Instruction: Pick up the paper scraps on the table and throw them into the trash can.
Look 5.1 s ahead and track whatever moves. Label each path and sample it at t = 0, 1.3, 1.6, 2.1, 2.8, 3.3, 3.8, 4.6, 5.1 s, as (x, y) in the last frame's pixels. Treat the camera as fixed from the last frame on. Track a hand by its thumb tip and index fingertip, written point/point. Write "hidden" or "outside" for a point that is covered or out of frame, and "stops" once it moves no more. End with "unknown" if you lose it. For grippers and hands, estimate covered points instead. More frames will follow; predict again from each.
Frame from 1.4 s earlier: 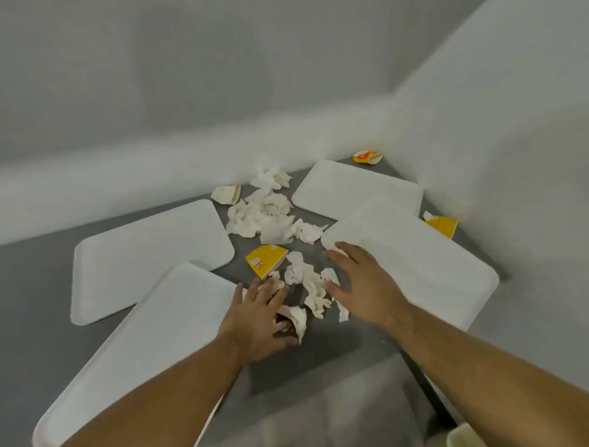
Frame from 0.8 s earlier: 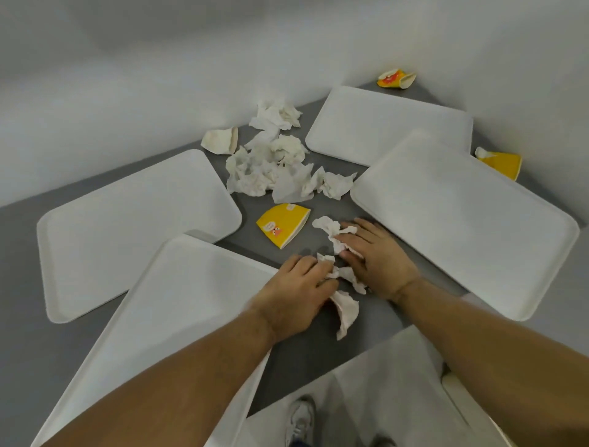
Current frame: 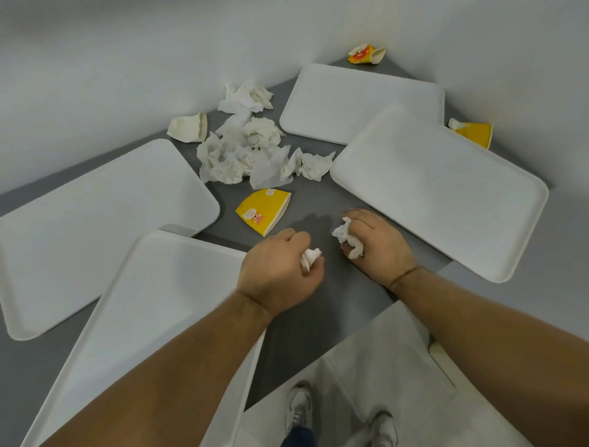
crumpled white paper scraps: (309, 259) (488, 362) (490, 354) (473, 356) (473, 356) hidden hidden hidden hidden
crumpled white paper scraps: (348, 238) (553, 394) (523, 383) hidden hidden hidden hidden hidden hidden
crumpled white paper scraps: (232, 152) (232, 152) (232, 152) (232, 152) (232, 152) (232, 152) (242, 146) (202, 129) (197, 143)
crumpled white paper scraps: (296, 166) (296, 166) (296, 166) (296, 166) (296, 166) (296, 166) (296, 166) (289, 155) (278, 161)
left hand: (320, 257)/(301, 258) (511, 375)/(513, 367) (521, 364)/(492, 353) (514, 346)/(510, 339) (518, 274)/(538, 270) (272, 194)/(264, 177) (247, 168)/(234, 143) (180, 146)/(175, 110) (202, 141)/(194, 144)
right hand: (345, 242)/(348, 230) (555, 394)/(553, 387) (537, 381)/(527, 384) (555, 365)/(548, 355) outside (391, 195)/(386, 193) (322, 168)/(315, 162) (269, 174)/(268, 148) (292, 157)/(279, 147)

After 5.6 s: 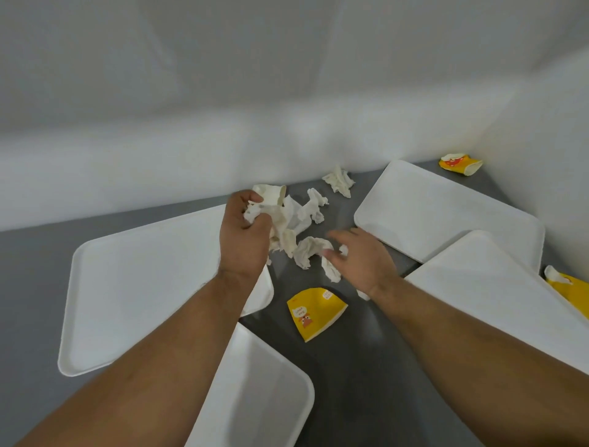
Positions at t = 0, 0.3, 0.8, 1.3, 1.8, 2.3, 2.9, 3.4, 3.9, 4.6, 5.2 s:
crumpled white paper scraps: (262, 218) (256, 215) (322, 225) outside outside outside outside outside hidden hidden hidden
crumpled white paper scraps: (329, 257) (333, 256) (420, 285) outside outside outside hidden hidden hidden hidden hidden
long white paper scrap: (303, 211) (303, 211) (303, 211) (303, 211) (303, 211) (303, 211) (303, 211) (303, 211) (303, 211) (313, 208) (310, 230)
left hand: (264, 219)/(262, 204) (277, 222)/(269, 212) (336, 224)/(339, 216) outside outside outside outside outside (392, 419)/(401, 422) (283, 247)/(317, 208) (310, 232)/(307, 233)
right hand: (323, 250)/(328, 240) (331, 258)/(336, 255) (416, 241)/(407, 250) outside outside outside outside outside outside (403, 322)/(398, 323) (368, 234)/(364, 233)

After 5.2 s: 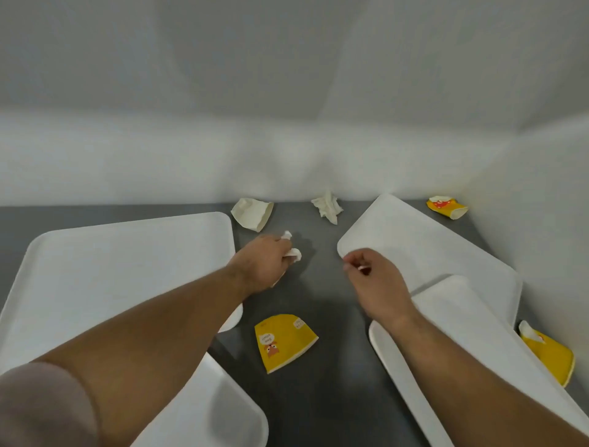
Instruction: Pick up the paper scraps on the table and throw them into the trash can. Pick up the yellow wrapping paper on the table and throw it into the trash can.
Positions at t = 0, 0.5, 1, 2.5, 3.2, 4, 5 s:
long white paper scrap: (290, 252) (252, 277) (254, 287) outside outside hidden hidden
small white paper scrap: (328, 206) (317, 202) (315, 235) outside hidden hidden hidden
left hand: (289, 254)/(286, 254) (250, 265)/(250, 265) (258, 254)/(263, 260) outside outside outside (281, 356)/(297, 323)
right hand: (347, 265)/(343, 263) (326, 218)/(318, 196) (323, 240)/(314, 235) outside outside outside (299, 286)/(299, 288)

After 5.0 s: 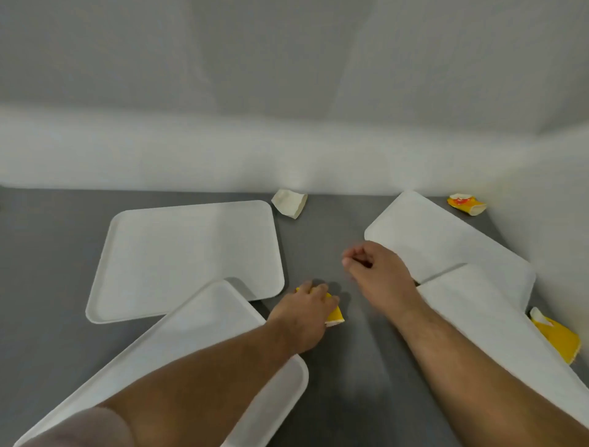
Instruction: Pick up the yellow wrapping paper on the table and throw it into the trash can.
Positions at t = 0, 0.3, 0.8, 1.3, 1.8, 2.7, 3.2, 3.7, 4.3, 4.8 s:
flattened yellow paper wrapper: (329, 311) (348, 341) (326, 340) (360, 331) outside outside outside stops
crushed white paper cup: (290, 203) (285, 202) (300, 212) (373, 272) outside outside outside stops
crushed yellow paper wrapper: (556, 335) (556, 335) (556, 335) (556, 335) (556, 335) (556, 335) (556, 335) (556, 335) (565, 340) (540, 331)
left hand: (322, 322)/(335, 296) (351, 340)/(354, 313) (343, 352)/(330, 297) (380, 355)/(390, 332) outside outside outside outside (548, 355)/(544, 347) (494, 288)/(497, 282)
right hand: (344, 260)/(344, 260) (288, 215)/(285, 202) (300, 221)/(289, 215) (399, 292)/(383, 269) outside outside outside outside outside (566, 325)/(556, 306)

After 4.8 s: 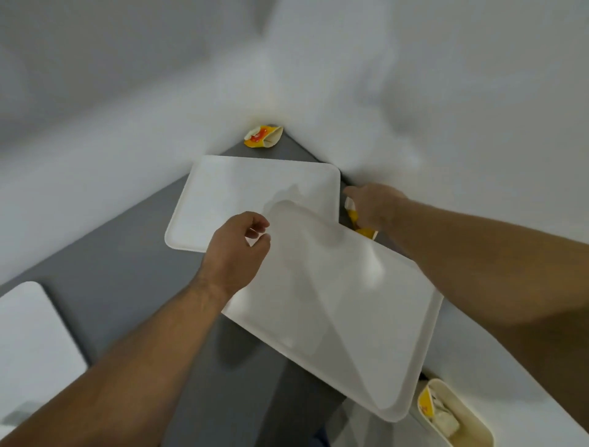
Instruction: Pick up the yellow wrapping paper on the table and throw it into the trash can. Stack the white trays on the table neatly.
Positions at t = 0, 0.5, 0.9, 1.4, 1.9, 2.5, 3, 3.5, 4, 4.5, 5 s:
crushed yellow paper wrapper: (360, 220) (361, 192) (336, 200) (346, 214) (484, 296) outside (474, 418) (464, 435) (464, 435) hidden hidden
crushed yellow and red wrapper: (263, 136) (263, 136) (266, 133) (288, 136) (423, 234) (483, 420) (451, 400) (440, 410) (440, 410) hidden hidden
left hand: (265, 234)/(267, 225) (289, 173)/(291, 161) (276, 150)/(280, 145) (280, 136)/(282, 131) (448, 240)/(442, 235) (525, 443)/(506, 422) (478, 420)/(470, 408) (520, 417)/(519, 410) outside outside outside
right hand: (358, 213)/(350, 197) (363, 195)/(352, 177) (339, 185)/(323, 163) (352, 203)/(350, 169) (532, 294)/(544, 283) outside outside (557, 420)/(552, 418) outside outside outside

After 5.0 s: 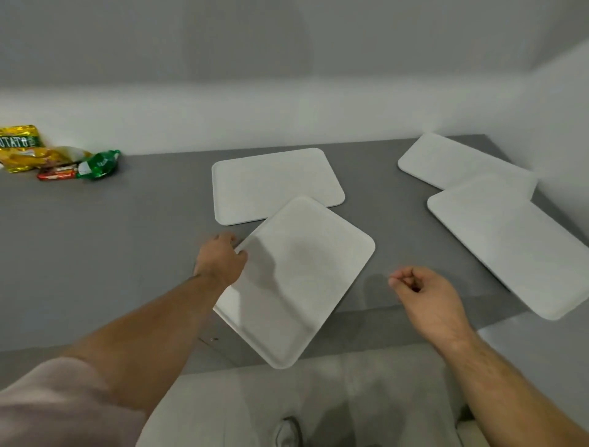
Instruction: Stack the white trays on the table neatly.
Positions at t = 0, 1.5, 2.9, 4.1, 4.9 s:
white rectangular tray: (288, 278) (368, 258) (361, 235) (357, 232) (357, 232)
white rectangular tray: (276, 183) (276, 183) (276, 183) (267, 173) (266, 166)
left hand: (244, 251)/(233, 241) (352, 190)/(346, 201) (293, 238)/(301, 218) (221, 169)/(209, 180) (212, 143)/(211, 160)
right hand: (392, 279)/(392, 282) (450, 244)/(446, 252) (398, 240)/(410, 226) (331, 197)/(331, 190) (329, 221)/(332, 217)

